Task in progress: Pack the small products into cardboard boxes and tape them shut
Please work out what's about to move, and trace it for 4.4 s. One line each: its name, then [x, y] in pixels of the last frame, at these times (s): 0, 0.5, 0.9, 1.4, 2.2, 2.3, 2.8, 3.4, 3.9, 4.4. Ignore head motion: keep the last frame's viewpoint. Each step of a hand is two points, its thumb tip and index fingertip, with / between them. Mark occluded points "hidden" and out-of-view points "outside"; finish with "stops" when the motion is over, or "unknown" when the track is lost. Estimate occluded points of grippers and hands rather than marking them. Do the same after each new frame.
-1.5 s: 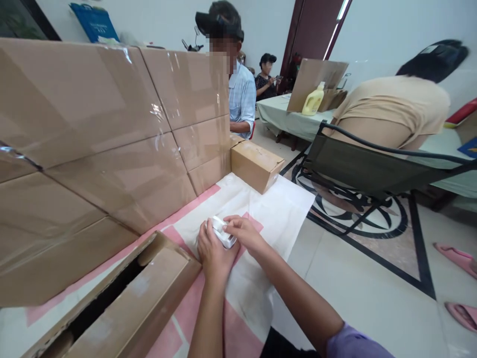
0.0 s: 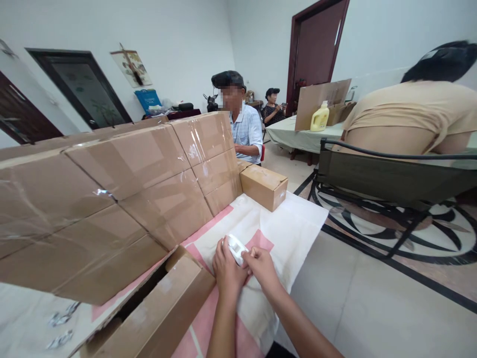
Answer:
white tape dispenser: [238, 250] [237, 249] [237, 249] [235, 249] [235, 249] [235, 249] [235, 247] [236, 247] [232, 252] [229, 256]
left hand: [240, 257]/[226, 238] [242, 256]/[224, 238] [242, 257]/[225, 237] [242, 255]/[226, 237] [245, 256]/[224, 238] [245, 256]/[224, 237] [246, 255]/[223, 237] [246, 255]/[223, 237] [237, 262]/[233, 245] [238, 260]/[237, 255]
right hand: [241, 251]/[252, 262] [243, 251]/[252, 263] [245, 253]/[253, 263] [244, 252]/[253, 260] [242, 252]/[255, 257] [243, 252]/[255, 258] [244, 253]/[255, 257] [247, 257]/[258, 257] [249, 257]/[250, 255] unknown

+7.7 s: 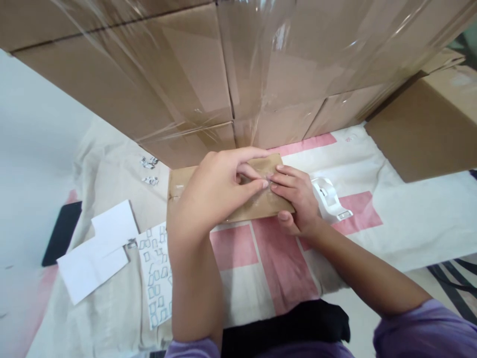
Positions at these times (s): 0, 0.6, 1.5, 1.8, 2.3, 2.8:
strip of clear tape: [265, 183] [265, 183] [261, 180] [260, 178] [261, 183] [254, 179]
left hand: [264, 181]/[272, 158] [265, 178]/[270, 162] [262, 178]/[259, 186] [262, 174]/[259, 184] [262, 186]/[259, 187] [256, 183]/[258, 170]

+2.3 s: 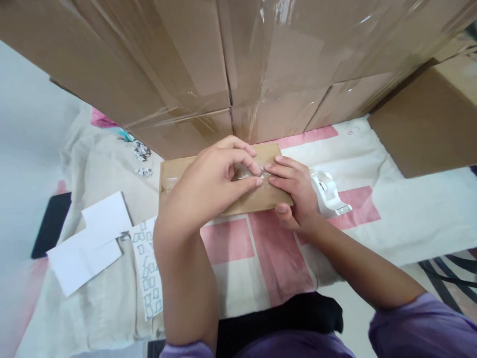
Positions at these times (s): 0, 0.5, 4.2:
long cardboard box: [227, 183] [224, 183] [202, 190]
left hand: [261, 178]/[257, 179] [255, 174]/[256, 160] [195, 259]/[182, 237]
right hand: [277, 207]/[267, 184] [278, 207]/[265, 185] [184, 232]/[176, 234]

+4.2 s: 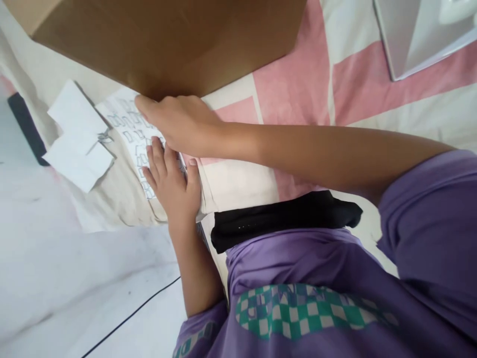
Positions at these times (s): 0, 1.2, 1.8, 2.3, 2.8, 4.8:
long cardboard box: [171, 45] hidden hidden outside outside hidden
small label sticker: [140, 102] outside outside outside outside hidden
right hand: [171, 128]/[158, 127] outside outside outside outside unknown

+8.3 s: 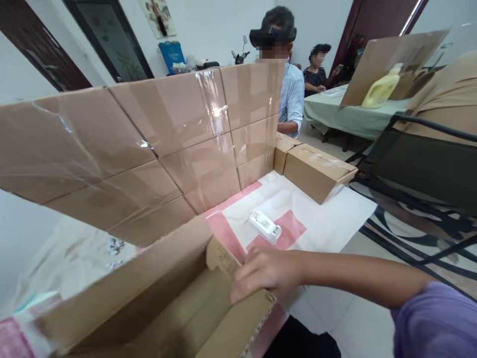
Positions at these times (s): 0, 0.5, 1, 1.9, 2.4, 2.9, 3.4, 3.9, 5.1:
long cardboard box with shiny tape: [160, 303] [204, 299] [213, 297] [212, 267] [204, 267] [204, 268] [201, 264] [199, 259] [202, 265]
pink tissue pack: hidden hidden [163, 279] [216, 247] [199, 258] stops
right hand: [249, 301]/[234, 307] [245, 292]/[214, 293] [247, 261]/[250, 229] [255, 233]/[250, 224] [247, 273]/[234, 240] [237, 241]/[232, 217] [235, 243]/[227, 235] [237, 245]/[229, 234] [259, 238]/[248, 227]

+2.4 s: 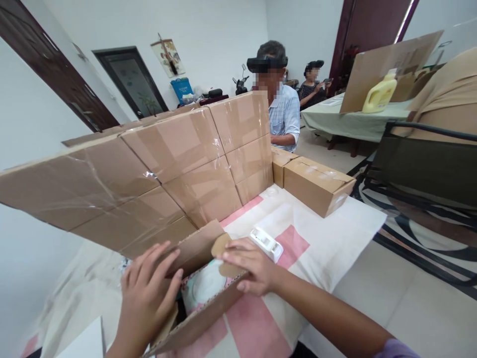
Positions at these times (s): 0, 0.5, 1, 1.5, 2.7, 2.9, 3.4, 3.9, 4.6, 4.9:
long cardboard box with shiny tape: [198, 288] [198, 290] [197, 286] [198, 279] [199, 286] [194, 288] [183, 299] stops
left hand: [175, 271]/[177, 254] [163, 314]/[180, 281] unknown
right hand: [239, 295]/[226, 260] [231, 261]/[227, 236] [230, 263]/[223, 254] [232, 265]/[225, 253] [252, 257]/[242, 245] [279, 240]/[273, 241] [283, 234]/[278, 240] [281, 236]/[275, 243] [267, 244]/[269, 249] [264, 241]/[271, 249]

